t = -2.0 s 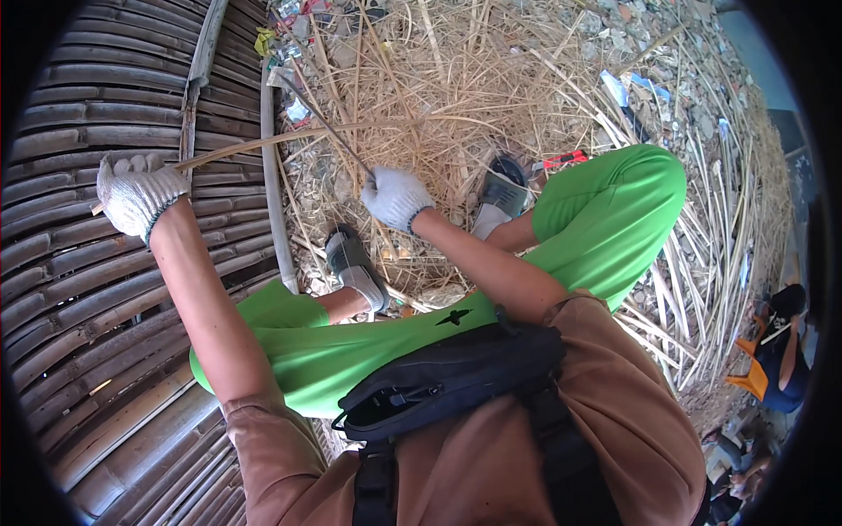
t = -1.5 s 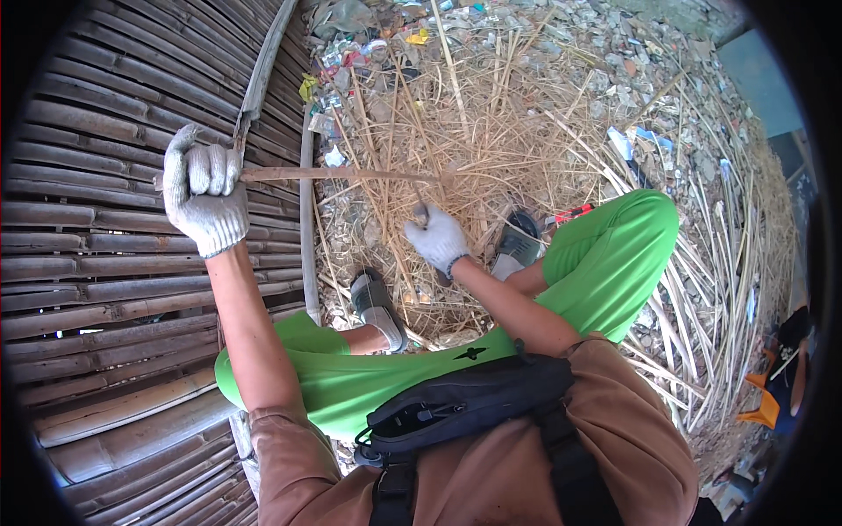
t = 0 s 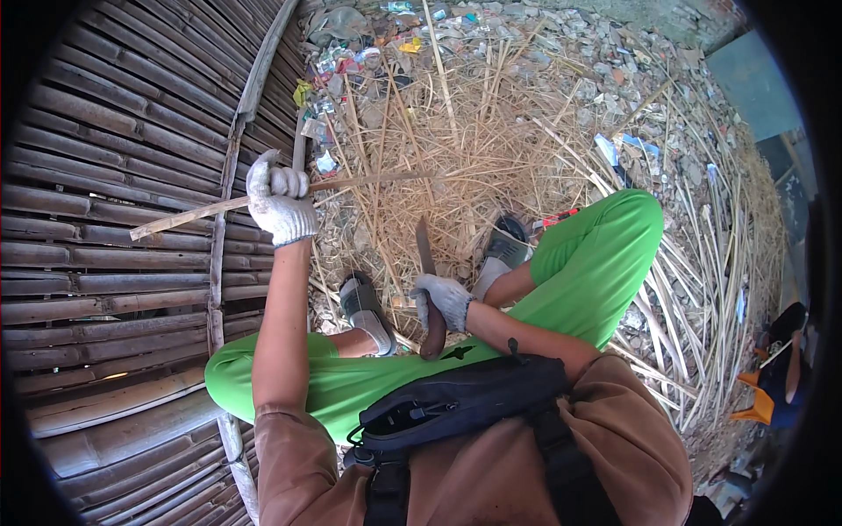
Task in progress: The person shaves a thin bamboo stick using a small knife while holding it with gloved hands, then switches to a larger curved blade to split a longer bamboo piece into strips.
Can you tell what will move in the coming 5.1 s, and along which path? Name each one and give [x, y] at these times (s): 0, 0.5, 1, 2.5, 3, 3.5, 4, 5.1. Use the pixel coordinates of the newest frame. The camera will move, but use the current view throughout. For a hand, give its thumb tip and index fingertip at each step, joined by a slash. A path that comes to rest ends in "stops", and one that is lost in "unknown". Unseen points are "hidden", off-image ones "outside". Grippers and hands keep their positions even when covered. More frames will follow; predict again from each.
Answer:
thin bamboo strip: [292, 192] [306, 181] [303, 195] [305, 185] [305, 188] [305, 185] [324, 176] [312, 151]
machete with curved wooden handle: [429, 274] [417, 236] [402, 233] [377, 212] [411, 218] [446, 234] [468, 227] [418, 213]
left hand: [261, 163]/[274, 155] [299, 158]/[303, 137] [281, 175]/[285, 161] [280, 166]/[286, 152] [275, 168]/[282, 154] [275, 169]/[278, 156] [288, 154]/[292, 143] [305, 123]/[333, 115]
right hand: [414, 277]/[412, 294] [406, 244]/[414, 257] [401, 241]/[410, 245] [399, 230]/[406, 238] [417, 234]/[423, 238] [435, 240]/[440, 244] [446, 244]/[454, 242] [413, 216]/[420, 223]

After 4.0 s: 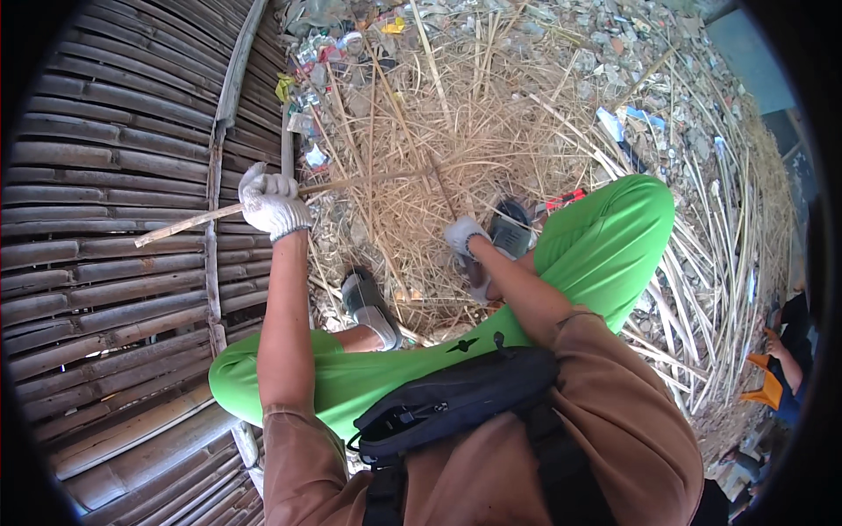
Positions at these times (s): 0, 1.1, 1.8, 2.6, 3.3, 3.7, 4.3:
thin bamboo strip: [292, 195] [270, 179] [266, 182] [256, 198] [267, 200] [269, 196] [275, 190]
machete with curved wooden handle: [454, 217] [399, 212] [415, 210] [369, 202] [351, 208] [382, 205] [426, 221]
left hand: [252, 180]/[254, 168] [256, 152]/[285, 135] [248, 163]/[287, 152] [256, 179]/[296, 163] [243, 185]/[285, 165] [243, 184]/[284, 163] [231, 178]/[273, 164]
right hand: [434, 238]/[442, 234] [393, 216]/[403, 221] [404, 217]/[415, 227] [375, 222]/[390, 230] [369, 226]/[385, 230] [391, 226]/[403, 230] [414, 231]/[423, 235]

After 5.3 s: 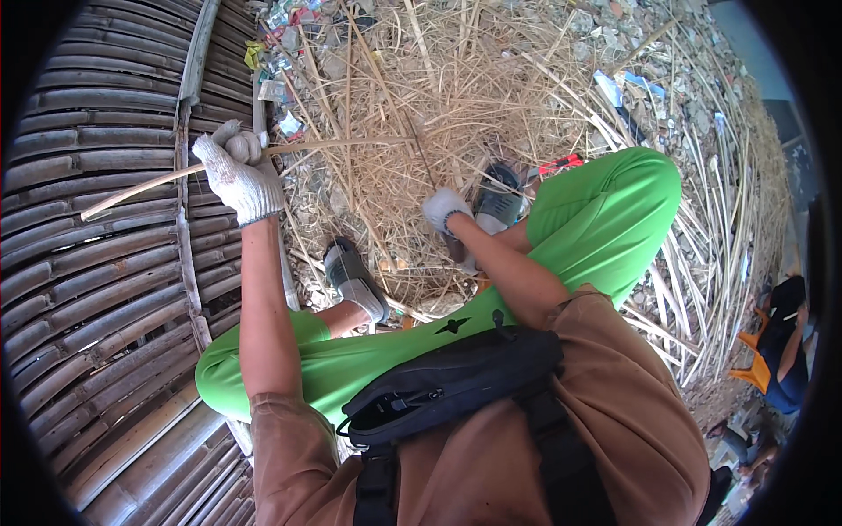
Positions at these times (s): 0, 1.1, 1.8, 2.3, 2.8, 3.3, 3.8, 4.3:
thin bamboo strip: [253, 154] [259, 163] [252, 152] [251, 162] [261, 169] [261, 156] [240, 147] [245, 135]
machete with curved wooden handle: [433, 187] [446, 195] [340, 189] [385, 189] [379, 205] [395, 191] [386, 183] [387, 174]
left hand: [197, 140]/[235, 126] [197, 153]/[227, 143] [222, 135]/[239, 124] [224, 142]/[242, 130] [225, 155]/[241, 145] [232, 142]/[247, 131] [259, 129]/[258, 118] [269, 114]/[265, 109]
right hand: [419, 201]/[429, 206] [438, 224]/[439, 219] [352, 208]/[367, 210] [387, 196]/[396, 200] [371, 214]/[380, 220] [387, 200]/[398, 206] [385, 192]/[394, 199] [392, 188]/[400, 194]

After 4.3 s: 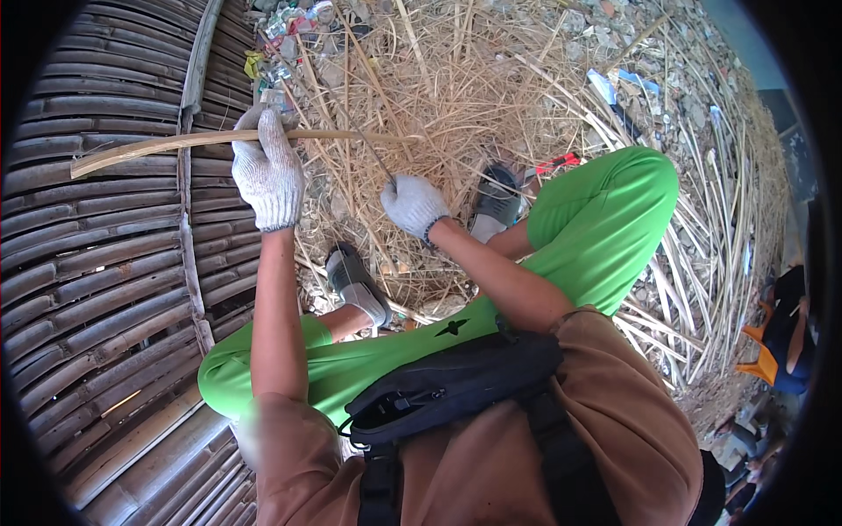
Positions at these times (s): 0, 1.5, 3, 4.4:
thin bamboo strip: [247, 135] [132, 235] [225, 159] [229, 176]
machete with curved wooden handle: [388, 176] [418, 197] stops
small red-handled knife: [551, 164] hidden outside [209, 125]
left hand: [271, 115]/[268, 111] [128, 256]/[130, 202] [228, 183]/[248, 140] [238, 213]/[262, 185]
right hand: [393, 190]/[401, 196] [681, 86]/[662, 66] outside [266, 108]/[263, 90]

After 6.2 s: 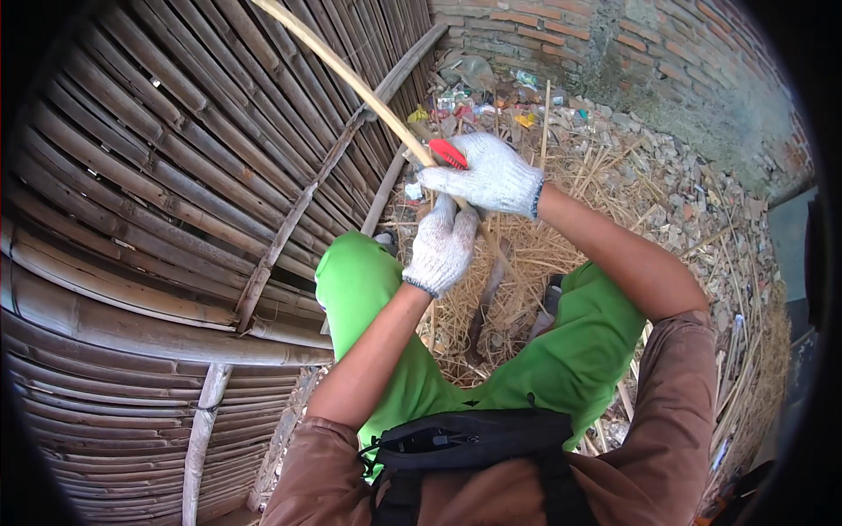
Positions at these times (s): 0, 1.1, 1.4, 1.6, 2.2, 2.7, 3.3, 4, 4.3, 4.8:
thin bamboo strip: [401, 131] [399, 136] [383, 248] [416, 274] [395, 244] [443, 243] [443, 228] [455, 243] [437, 235] [446, 232]
small red-handled knife: [441, 150] [443, 169] [449, 212] [452, 252] [502, 162] [471, 190] [464, 201] [568, 93] [486, 149] [475, 183]
left hand: [468, 213]/[466, 210] [434, 197]/[449, 191] [407, 178]/[451, 174] [418, 190]/[447, 187] [399, 196]/[422, 180] [451, 232]/[456, 234] [447, 225]/[457, 226] [456, 242]/[467, 246] [438, 237]/[451, 241] [446, 241]/[456, 242]
right hand: [422, 182]/[444, 176] [436, 188]/[447, 173] [452, 222]/[426, 191] [463, 251]/[422, 223] [497, 174]/[496, 158] [466, 207]/[492, 196] [461, 217]/[485, 201] [550, 97]/[570, 110] [480, 160]/[500, 153] [471, 202]/[496, 189]

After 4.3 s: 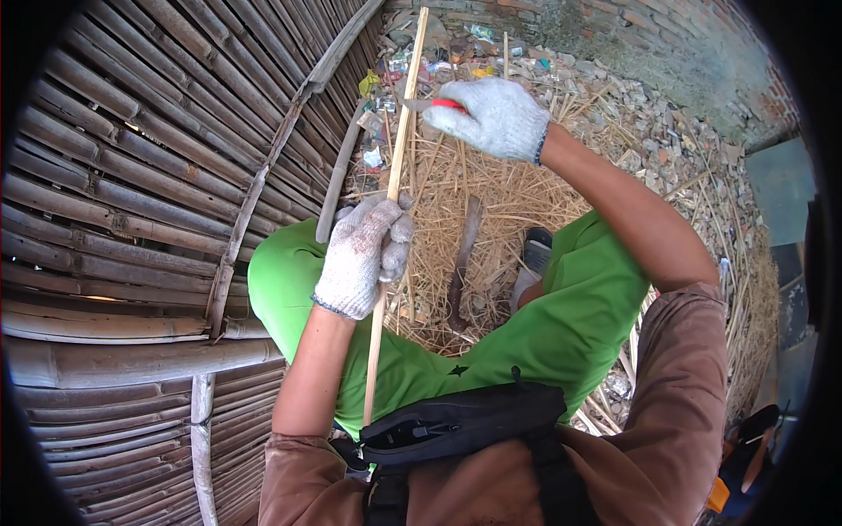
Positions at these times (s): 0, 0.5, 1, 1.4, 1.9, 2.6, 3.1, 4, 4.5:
thin bamboo strip: [392, 204] [402, 198] [415, 213] [445, 262] [398, 183] [406, 191] [426, 199] [434, 211] [441, 234]
small red-handled knife: [437, 103] [429, 141] [473, 81] [629, 50] [440, 115] [430, 164] [470, 83] [482, 103] [544, 66]
left hand: [393, 206]/[409, 208] [403, 209]/[415, 208] [423, 216]/[432, 216] [433, 284]/[439, 287] [398, 177]/[416, 177] [404, 184]/[423, 186] [423, 210]/[438, 216] [430, 225]/[440, 232] [429, 253]/[440, 260]
right hand: [430, 115]/[453, 106] [426, 162]/[453, 144] [465, 103]/[492, 94] [612, 42]/[625, 56] [442, 126]/[463, 116] [433, 182]/[448, 164] [461, 101]/[488, 102] [475, 113]/[498, 112] [535, 73]/[545, 77]

